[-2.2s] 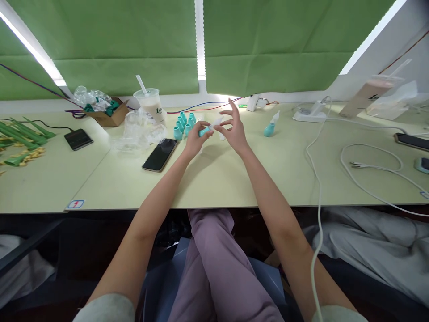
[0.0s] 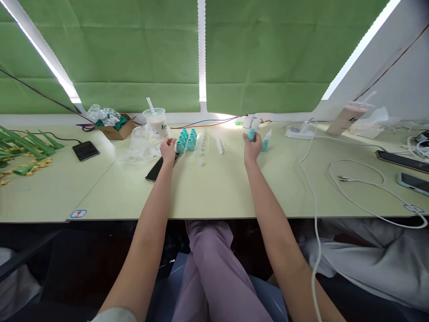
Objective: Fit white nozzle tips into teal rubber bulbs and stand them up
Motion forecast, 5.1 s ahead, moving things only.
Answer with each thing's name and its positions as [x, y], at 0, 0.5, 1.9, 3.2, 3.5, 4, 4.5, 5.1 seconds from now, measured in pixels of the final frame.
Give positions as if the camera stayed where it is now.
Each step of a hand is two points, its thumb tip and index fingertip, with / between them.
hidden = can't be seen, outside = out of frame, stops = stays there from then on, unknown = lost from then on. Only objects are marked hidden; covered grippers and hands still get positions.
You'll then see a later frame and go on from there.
teal bulb with white nozzle: [252, 134] [275, 146] [268, 152] stops
small white nozzle tip: [221, 151] [221, 151] [221, 151] [221, 151] [221, 151] [222, 144] [209, 147] [206, 145]
left hand: [174, 139]/[175, 140] [174, 138]/[175, 139] [180, 138]/[180, 141] [205, 155]/[203, 153] [201, 157]/[201, 153] [204, 153]/[201, 145] [210, 147]/[207, 145] [208, 147]/[205, 145]
right hand: [245, 135]/[250, 134] [269, 149]/[274, 147] [199, 163]/[198, 158] [205, 153]/[206, 153] [223, 147]/[224, 142] [220, 143]/[220, 144] [211, 147]/[208, 148] [228, 151]/[226, 152]

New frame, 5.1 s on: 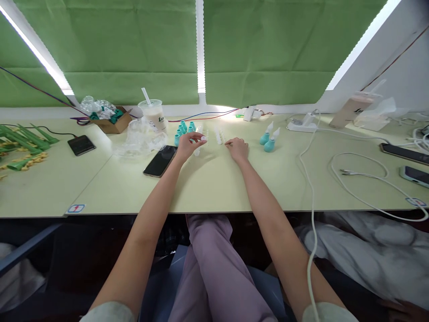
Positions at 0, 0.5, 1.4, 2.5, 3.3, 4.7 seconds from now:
right hand: [228, 145]/[225, 146] [209, 137]/[210, 138] [208, 140]/[207, 142] [207, 143]/[210, 144] [210, 144]/[212, 143] [212, 144]/[212, 143]

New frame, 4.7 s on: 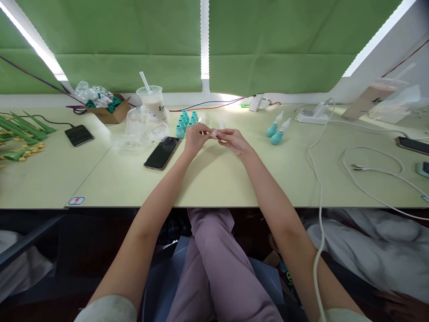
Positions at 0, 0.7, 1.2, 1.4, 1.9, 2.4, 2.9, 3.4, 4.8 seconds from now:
small white nozzle tip: [214, 134] [215, 134] [217, 130] [227, 127] [236, 131] [243, 135] stops
translucent white nozzle base: [199, 143] [199, 143] [199, 143] [199, 143] [199, 143] [199, 143] [197, 144] [196, 143] [207, 130]
left hand: [218, 132]/[213, 134] [217, 133]/[213, 134] [219, 131]/[218, 127] [216, 132]/[213, 125] [193, 127]/[194, 124] [200, 145]/[199, 137] [199, 145]/[199, 141] [198, 146]/[198, 142] [211, 132]/[207, 129]
right hand: [216, 134]/[215, 133] [216, 134]/[215, 133] [219, 128]/[215, 129] [228, 126]/[228, 125] [246, 136]/[243, 131] [219, 136]/[215, 132] [212, 138]/[209, 140] [212, 139]/[209, 140] [211, 129]/[207, 127]

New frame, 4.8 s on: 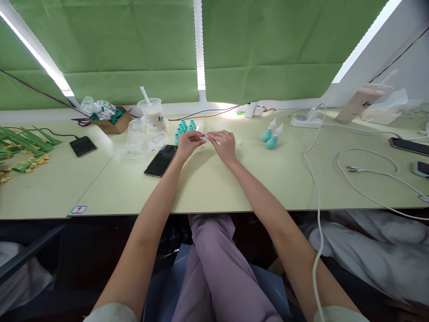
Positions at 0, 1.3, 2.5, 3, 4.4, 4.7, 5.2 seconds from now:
left hand: [208, 139]/[204, 137] [207, 135]/[204, 135] [209, 135]/[207, 132] [210, 138]/[207, 136] [208, 134]/[207, 132] [204, 131]/[204, 134] [206, 137]/[209, 139]
right hand: [209, 137]/[205, 135] [207, 136]/[204, 132] [208, 136]/[209, 134] [208, 136]/[208, 135] [214, 130]/[211, 134] [239, 138]/[242, 135] [239, 135]/[237, 135]

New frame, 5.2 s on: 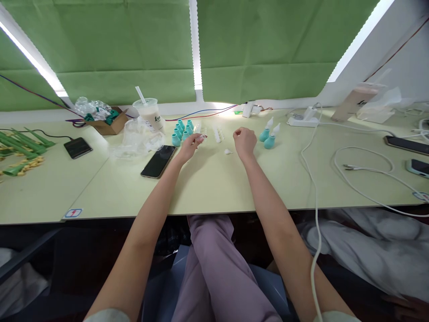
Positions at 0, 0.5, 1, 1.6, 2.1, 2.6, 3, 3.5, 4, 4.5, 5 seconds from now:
teal rubber bulb: [176, 140] [176, 140] [176, 140] [176, 140] [176, 140] [176, 140] [176, 140] [176, 141] [177, 136] [199, 138] [200, 140]
small white nozzle tip: [227, 151] [245, 162] [262, 157] [204, 135] [206, 138] [206, 140] [208, 140] [212, 135] [211, 134] [216, 131] [212, 135]
translucent white nozzle base: [202, 137] [197, 133] [197, 135] [199, 137] [202, 139] [203, 142] [205, 141] [209, 136] [208, 134] [212, 132] [208, 136]
left hand: [203, 137]/[206, 138] [198, 132]/[200, 134] [199, 135]/[200, 134] [200, 139]/[200, 137] [203, 141]/[204, 139] [205, 142]/[206, 140] [209, 141]/[207, 139] [178, 135]/[173, 130] [179, 134]/[175, 132] [206, 138]/[200, 139] [207, 141]/[203, 140]
right hand: [236, 135]/[234, 134] [242, 171]/[238, 158] [261, 160]/[259, 157] [203, 136]/[204, 134] [205, 138]/[206, 137] [205, 140]/[207, 139] [206, 140]/[209, 137] [211, 134]/[211, 133] [211, 132]/[210, 132] [208, 133]/[209, 129] [209, 136]/[204, 134]

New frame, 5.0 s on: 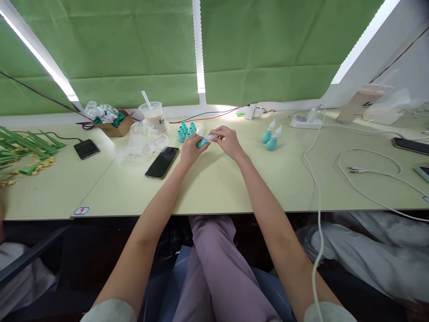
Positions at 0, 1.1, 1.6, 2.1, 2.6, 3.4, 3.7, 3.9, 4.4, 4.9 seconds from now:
teal rubber bulb: [202, 142] [203, 144] [205, 147] [206, 147] [201, 140] [231, 130] [233, 134] [238, 135] [244, 126] [246, 127]
small white nozzle tip: [214, 137] [214, 141] [215, 143] [216, 142] [200, 123] [236, 118] [235, 119] [242, 120] [248, 111] [250, 113]
translucent white nozzle base: [210, 138] [211, 143] [212, 145] [213, 144] [201, 130] [234, 122] [235, 125] [240, 126] [246, 117] [248, 118]
left hand: [209, 143]/[206, 142] [211, 145]/[206, 145] [214, 148]/[207, 148] [214, 145]/[209, 145] [197, 129]/[207, 131] [167, 126]/[180, 129] [171, 127]/[182, 131] [171, 127]/[181, 132] [175, 130]/[182, 134] [180, 132]/[186, 137]
right hand: [211, 138]/[207, 136] [211, 144]/[207, 143] [211, 146]/[208, 146] [209, 144]/[207, 140] [201, 144]/[198, 135] [227, 131]/[228, 133] [230, 135]/[232, 137] [235, 134]/[235, 136] [241, 129]/[245, 124] [242, 130]/[248, 125]

